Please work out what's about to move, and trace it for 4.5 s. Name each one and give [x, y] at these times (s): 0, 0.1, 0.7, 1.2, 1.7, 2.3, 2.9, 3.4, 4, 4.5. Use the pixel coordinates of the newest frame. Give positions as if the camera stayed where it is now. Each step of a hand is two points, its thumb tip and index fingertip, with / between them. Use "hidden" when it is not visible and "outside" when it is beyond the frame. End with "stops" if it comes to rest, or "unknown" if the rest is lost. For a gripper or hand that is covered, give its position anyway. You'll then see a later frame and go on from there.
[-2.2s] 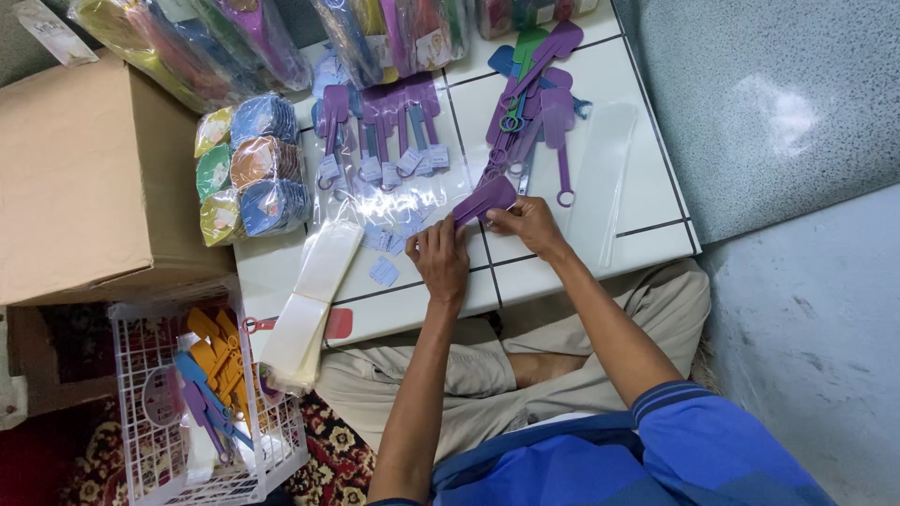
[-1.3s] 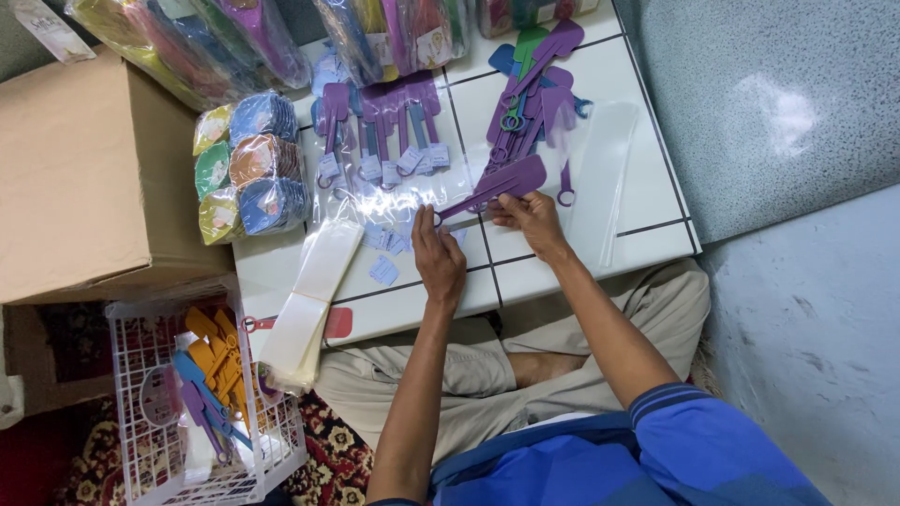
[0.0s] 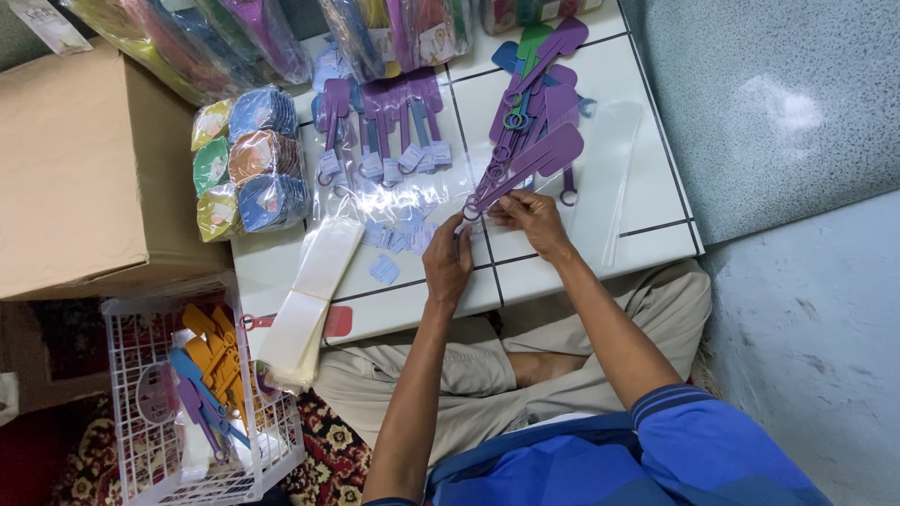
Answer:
purple plastic spatula: [526, 169] [529, 168] [527, 178] [507, 186] [507, 186] [509, 186] [508, 186] [513, 181] [512, 183] [523, 177]
clear plastic sleeve: [543, 163] [543, 162] [541, 173] [519, 183] [519, 184] [520, 184] [521, 183] [523, 180] [523, 182] [533, 176]
left hand: [465, 229]/[463, 216] [463, 229]/[462, 217] [472, 226]/[458, 213] [442, 222]/[433, 215] [441, 221]/[439, 220] [447, 222]/[437, 214] [445, 222]/[430, 209] [448, 221]/[426, 202] [449, 222]/[428, 202] [459, 225]/[437, 200]
right hand: [500, 197]/[497, 201] [503, 195]/[499, 199] [496, 203]/[494, 205] [518, 186]/[510, 186] [517, 188]/[509, 191] [520, 187]/[510, 191] [521, 186]/[511, 190] [518, 186]/[509, 189] stops

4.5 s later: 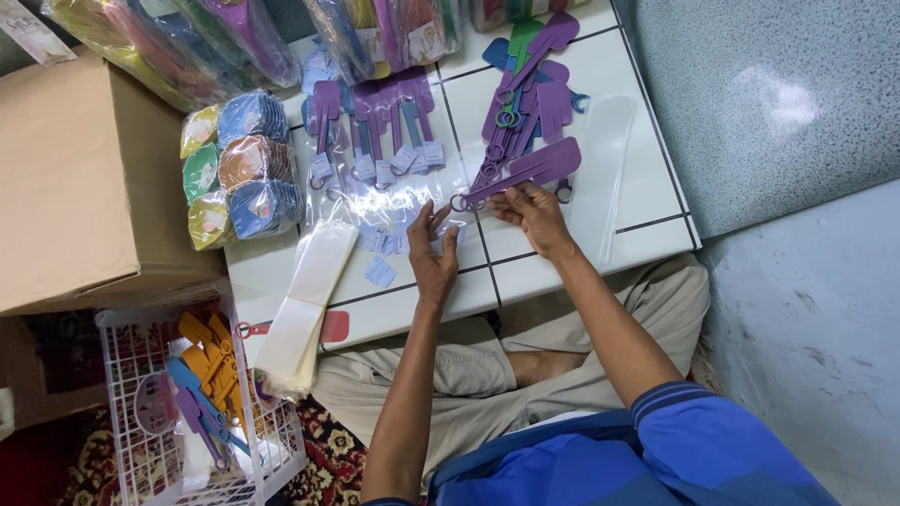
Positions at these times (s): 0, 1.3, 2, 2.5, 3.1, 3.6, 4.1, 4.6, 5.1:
purple plastic spatula: [517, 176] [543, 144] [551, 152] [560, 154] stops
clear plastic sleeve: [527, 174] [540, 150] [548, 156] [555, 158] stops
left hand: [454, 226]/[431, 202] [490, 244]/[479, 209] [476, 241]/[469, 214] [471, 231]/[441, 226] [449, 229]/[438, 219] [455, 227]/[439, 218] [464, 228]/[442, 222] [467, 229]/[454, 224] [467, 229]/[454, 226]
right hand: [507, 189]/[502, 192] [485, 211]/[505, 172] [493, 199]/[509, 180] [500, 194]/[519, 181] stops

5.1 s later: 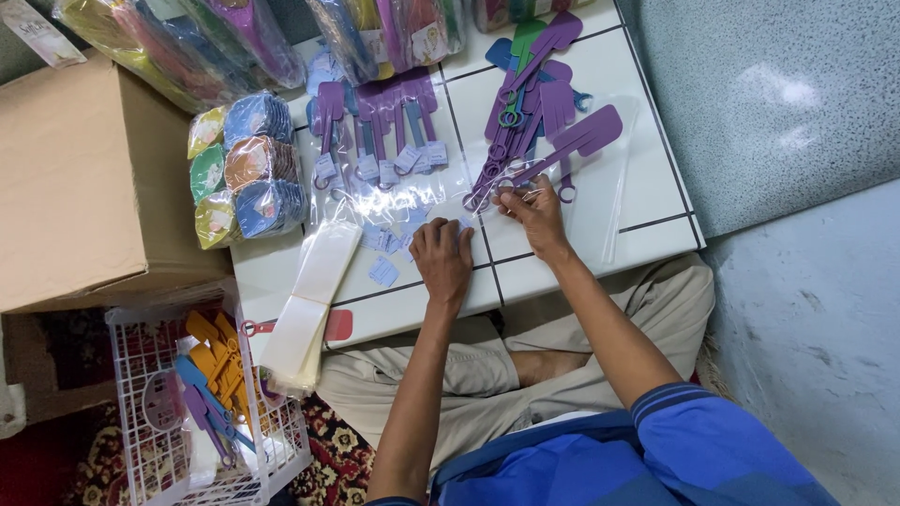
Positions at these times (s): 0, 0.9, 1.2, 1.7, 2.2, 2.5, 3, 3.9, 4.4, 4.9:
small pale blue paper label: [458, 225] [462, 224] [464, 221] [464, 223] [467, 222] [464, 221] [469, 223] [478, 220] [482, 214] [484, 213]
left hand: [470, 227]/[457, 224] [467, 225]/[459, 226] [465, 227]/[458, 224] [454, 224]/[455, 219] [463, 220]/[461, 216] [467, 223]/[462, 213] [479, 224]/[470, 222] stops
right hand: [503, 194]/[520, 180] [503, 194]/[520, 179] [497, 197]/[515, 179] [500, 196]/[517, 176] [498, 197]/[514, 177] [493, 202]/[508, 178] [487, 213]/[506, 182] [500, 195]/[505, 185] [498, 200]/[503, 188] [497, 203]/[501, 192]

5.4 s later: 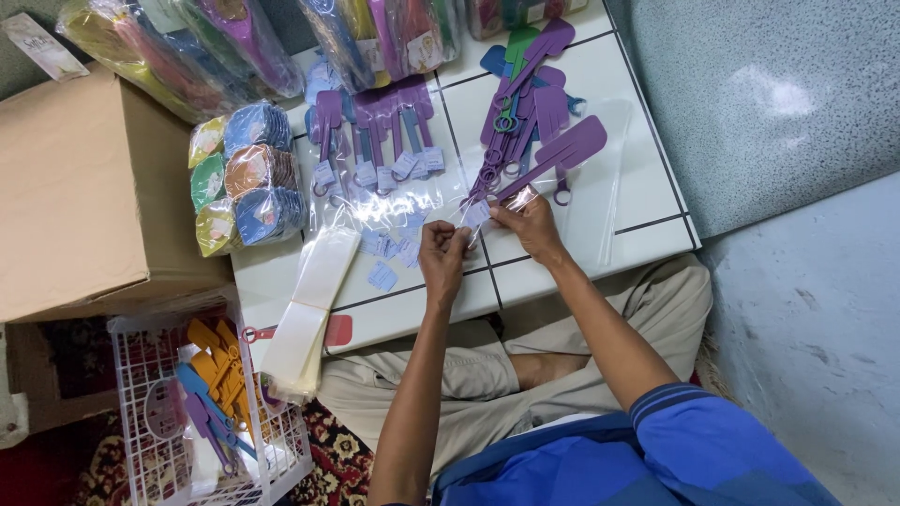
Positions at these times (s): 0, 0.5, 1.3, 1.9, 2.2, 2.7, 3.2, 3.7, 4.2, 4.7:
left hand: [465, 228]/[455, 228] [456, 231]/[462, 220] [470, 233]/[467, 217] stops
right hand: [489, 208]/[493, 199] [490, 204]/[495, 198] [492, 204]/[496, 196] [495, 197]/[495, 193] [494, 199]/[496, 195] [506, 190]/[507, 176] [507, 193]/[507, 179] [508, 190]/[507, 178] [513, 187]/[507, 183] [510, 189]/[511, 176]

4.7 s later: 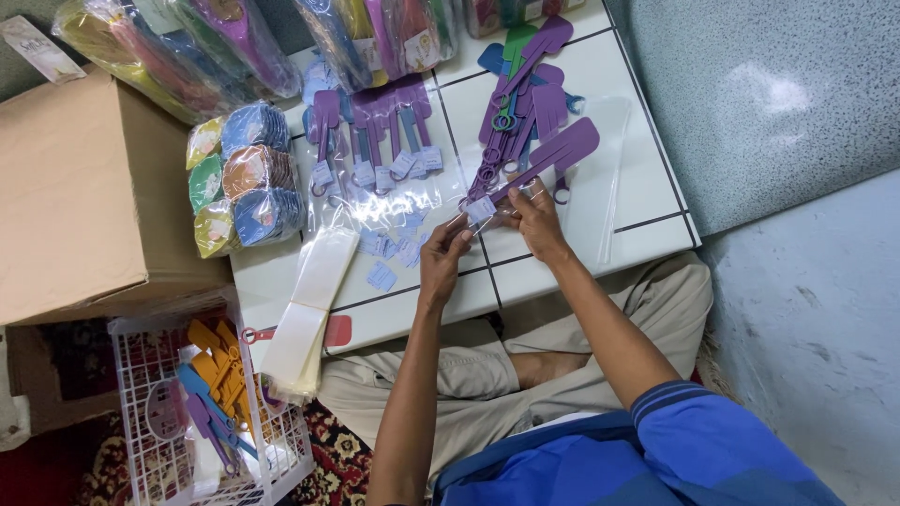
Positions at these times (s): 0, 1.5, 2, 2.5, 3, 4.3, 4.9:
purple plastic spatula: [539, 164] [537, 168] [536, 163] [527, 160] [534, 162] [535, 157] [382, 150]
clear plastic sleeve: [536, 167] [534, 171] [535, 165] [527, 162] [532, 163] [534, 158] [382, 151]
small pale blue paper label: [480, 209] [481, 211] [485, 218] [491, 228] [487, 225] [497, 224] [400, 213]
left hand: [471, 231]/[465, 213] [464, 229]/[460, 220] [479, 224]/[470, 223] [488, 227]/[488, 227] [469, 232]/[461, 225] [488, 225]/[475, 217] [396, 215]/[399, 219]

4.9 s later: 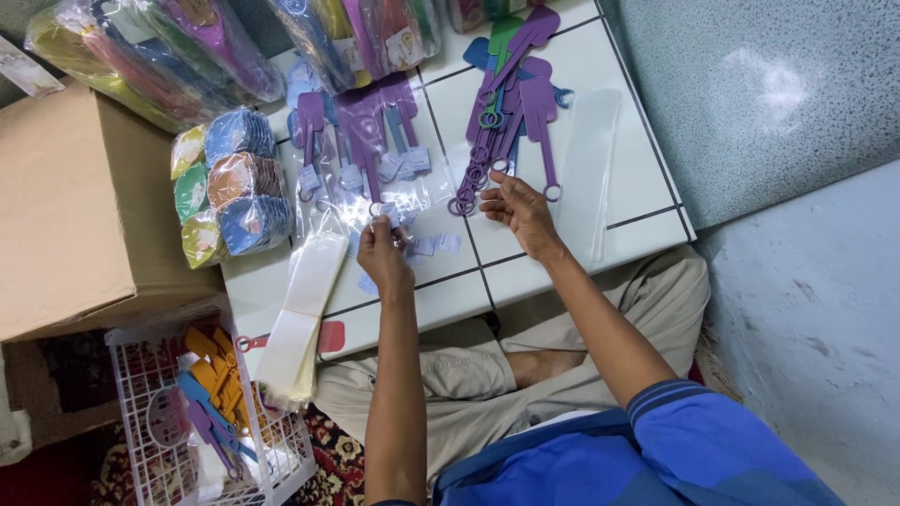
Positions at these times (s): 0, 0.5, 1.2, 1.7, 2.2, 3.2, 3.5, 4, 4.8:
small pale blue paper label: [388, 215] [371, 178] [379, 184] [373, 185] [364, 187] stops
purple plastic spatula: [520, 56] [520, 56] [520, 56] [520, 56] [520, 56] [520, 56] [520, 56] [516, 64] [492, 144]
left hand: [384, 217]/[387, 220] [365, 176]/[353, 176] [417, 237]/[385, 219] [394, 181]/[353, 173] [359, 196]/[331, 185] [483, 195]/[461, 174] [471, 144]/[467, 127] [479, 118]/[485, 110] [496, 235]/[489, 232]

